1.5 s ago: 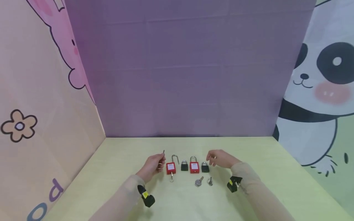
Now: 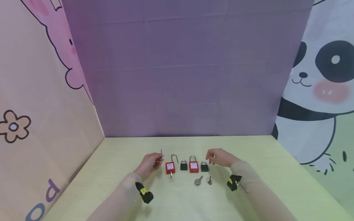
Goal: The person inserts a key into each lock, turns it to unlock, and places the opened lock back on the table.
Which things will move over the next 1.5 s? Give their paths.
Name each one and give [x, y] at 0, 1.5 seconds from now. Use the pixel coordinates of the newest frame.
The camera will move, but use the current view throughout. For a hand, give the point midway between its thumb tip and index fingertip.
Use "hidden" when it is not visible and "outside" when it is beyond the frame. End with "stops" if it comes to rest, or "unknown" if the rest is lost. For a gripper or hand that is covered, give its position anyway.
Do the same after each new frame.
right hand: [209, 159] [201, 160]

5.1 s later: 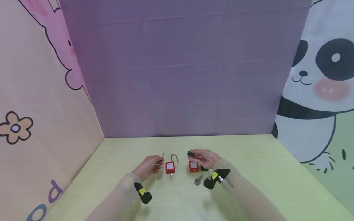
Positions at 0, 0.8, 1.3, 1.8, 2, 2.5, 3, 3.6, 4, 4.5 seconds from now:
small silver key: [163, 157] [164, 157] [172, 160] [185, 159] [185, 159] [184, 160] [185, 159] [183, 157] [181, 157] [175, 158]
left hand: [164, 159] [165, 159] [174, 161] [187, 163] [187, 163] [187, 161] [188, 162] [185, 159] [182, 161] [176, 158]
right hand: [192, 151] [188, 153] [189, 151] [187, 152] [187, 152] [186, 152] [185, 153] [187, 151] [188, 151] [189, 152]

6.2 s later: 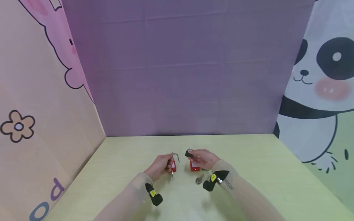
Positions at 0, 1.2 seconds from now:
small silver key: [172, 156] [188, 160]
left hand: [174, 157] [189, 163]

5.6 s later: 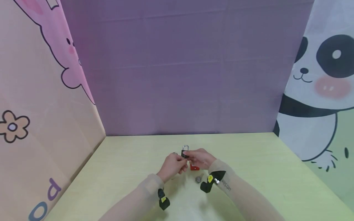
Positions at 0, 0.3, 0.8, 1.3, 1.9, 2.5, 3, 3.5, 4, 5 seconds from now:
small silver key: [186, 160] [185, 159] [186, 159] [185, 160] [183, 162] [182, 163] [180, 164] [180, 165] [182, 165] hidden
small black padlock: [185, 153] [185, 153] [185, 153] [184, 154] [182, 156] [181, 157] [179, 158] [178, 160] [181, 159] [185, 158]
left hand: [188, 163] [188, 163] [179, 153] [179, 151] [182, 149] [181, 147] [186, 148] [185, 150] [174, 148] [158, 160]
right hand: [184, 154] [184, 154] [185, 153] [184, 153] [182, 155] [180, 157] [179, 158] [179, 158] [180, 158] [184, 158]

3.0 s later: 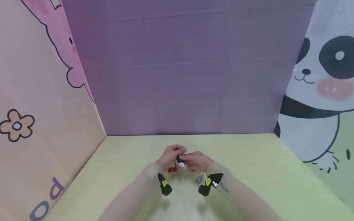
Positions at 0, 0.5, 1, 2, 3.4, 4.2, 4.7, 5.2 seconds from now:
small black padlock: [180, 158] [180, 160] [182, 159] [186, 158] [182, 169] stops
left hand: [187, 148] [186, 150] [175, 148] [159, 159] stops
right hand: [180, 158] [180, 158] [182, 158] [185, 158] [182, 166] [184, 163] [181, 168] [181, 168]

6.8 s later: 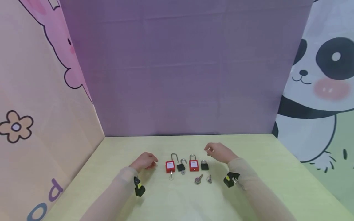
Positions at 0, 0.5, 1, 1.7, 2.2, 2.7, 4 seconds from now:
large round-headed silver key: [198, 180] [198, 180] [198, 180] [201, 179] [201, 179] [194, 185] [173, 156]
left hand: [157, 160] [161, 159] [196, 176] [200, 182] [201, 180] [191, 186] [176, 151]
right hand: [206, 151] [214, 158] [212, 159] [209, 156] stops

